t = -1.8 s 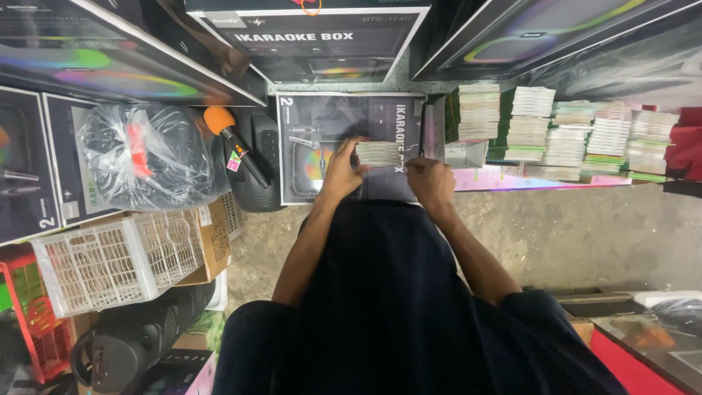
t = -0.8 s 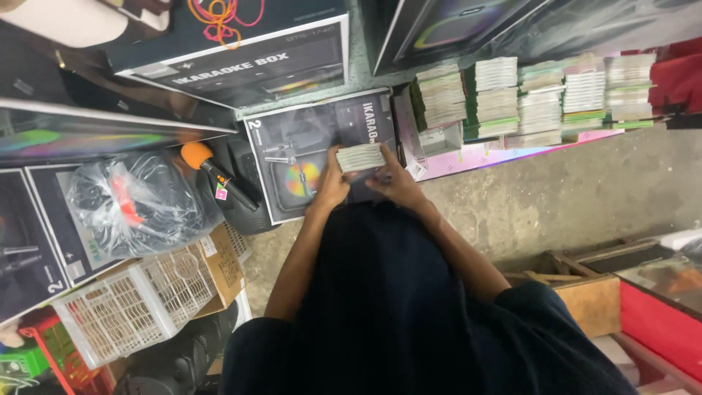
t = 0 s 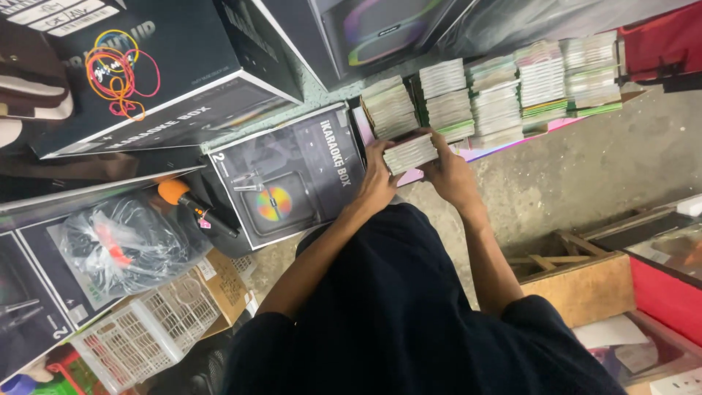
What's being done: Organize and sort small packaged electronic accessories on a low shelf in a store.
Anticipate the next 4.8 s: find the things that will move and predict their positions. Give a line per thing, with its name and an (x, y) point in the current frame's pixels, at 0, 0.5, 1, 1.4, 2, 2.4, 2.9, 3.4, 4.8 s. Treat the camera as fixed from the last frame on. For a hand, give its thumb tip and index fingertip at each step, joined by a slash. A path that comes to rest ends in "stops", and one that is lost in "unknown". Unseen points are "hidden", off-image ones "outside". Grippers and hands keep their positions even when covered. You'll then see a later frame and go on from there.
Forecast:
gray cloth rag: hidden hidden hidden hidden hidden (436, 99) outside hidden outside
left hand: (403, 172)/(390, 141) (406, 166)/(389, 133) (397, 165)/(384, 136) (399, 166)/(378, 130) (383, 162)/(369, 138) (300, 87)/(289, 65) unknown
right hand: (424, 163)/(428, 127) (423, 157)/(436, 124) (414, 159)/(425, 123) (404, 168)/(424, 121) (400, 161)/(424, 113) (431, 74)/(442, 34) unknown

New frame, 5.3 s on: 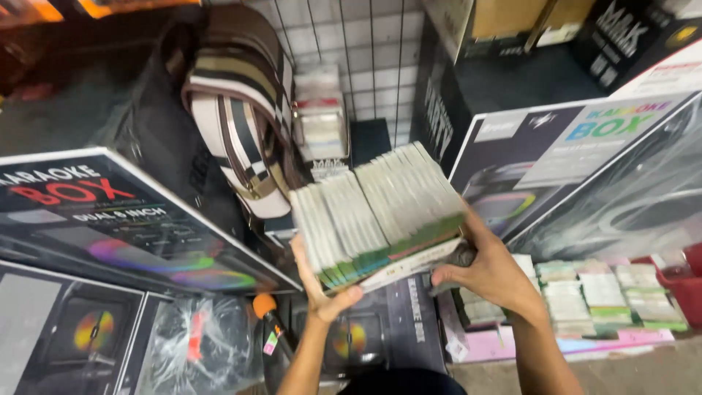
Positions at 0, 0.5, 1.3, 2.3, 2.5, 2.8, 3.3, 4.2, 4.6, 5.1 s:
small stack of white packets: (484, 312) (484, 312) (484, 312) (489, 315) (494, 324) (496, 330) (512, 332) (414, 217) (382, 162) (363, 120)
narrow display box of packets: (479, 307) (479, 307) (479, 307) (476, 294) (479, 304) (477, 312) (485, 314) (395, 197) (377, 157) (367, 142)
M&K display box of green packets: (378, 219) (364, 327) (341, 345) (347, 341) stops
gray cloth rag: (461, 261) hidden hidden hidden hidden hidden hidden hidden hidden (367, 203)
left hand: (356, 291)/(308, 229) (349, 369)/(323, 318) (299, 378)/(298, 329) (443, 290)/(447, 266) (444, 297)/(453, 274) (451, 307)/(450, 283) (453, 314)/(447, 288) (361, 211)/(346, 176) (358, 203)/(351, 182) (358, 219)/(357, 201)
right hand: (429, 274)/(449, 193) (386, 350)/(391, 338) (378, 359)/(380, 333) (470, 341)/(505, 331) (465, 345)/(506, 334) (466, 343)/(508, 331) (487, 357)/(515, 337) (381, 259)/(434, 237) (359, 211)/(411, 198) (360, 170)/(391, 162)

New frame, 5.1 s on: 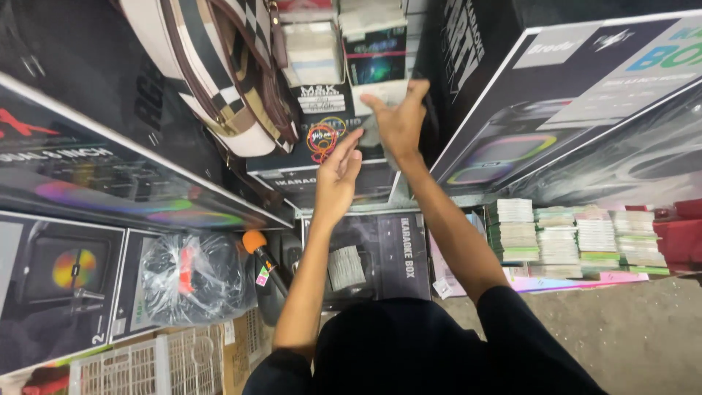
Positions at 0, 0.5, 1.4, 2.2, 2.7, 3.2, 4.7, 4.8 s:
narrow display box of packets: (376, 55) (376, 98) hidden hidden hidden hidden hidden hidden
M&K display box of green packets: (343, 269) (343, 269) (332, 263) (347, 266) (357, 267) (377, 272) (378, 289) (378, 289)
thick stack of white-edged packets: hidden hidden (345, 272) (356, 252) (365, 252) (382, 256) (388, 258) (386, 250)
gray cloth rag: (371, 134) (375, 180) hidden hidden hidden hidden hidden hidden
left hand: (360, 153)/(359, 131) (289, 255)/(281, 242) (314, 268)/(302, 235) (339, 300)/(322, 255) (338, 308)/(346, 243) (374, 312)/(358, 245) (383, 278)/(372, 236) (382, 275)/(367, 230)
right hand: (365, 93)/(403, 84) (393, 158)/(393, 156) (358, 273)/(365, 259) (369, 248)/(375, 236) (357, 312)/(388, 254) (386, 312)/(405, 246) (394, 282)/(402, 243) (394, 279)/(402, 235)

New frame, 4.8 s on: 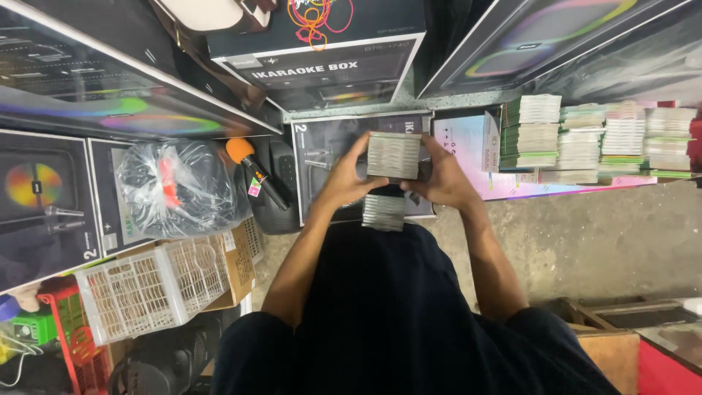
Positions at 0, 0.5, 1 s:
thick stack of white-edged packets: (393, 156) (324, 127) (324, 115)
left hand: (388, 185)/(370, 133) (328, 152)/(297, 105) (321, 151)/(291, 125)
right hand: (402, 189)/(414, 137) (333, 153)/(339, 99) (404, 142)/(409, 110)

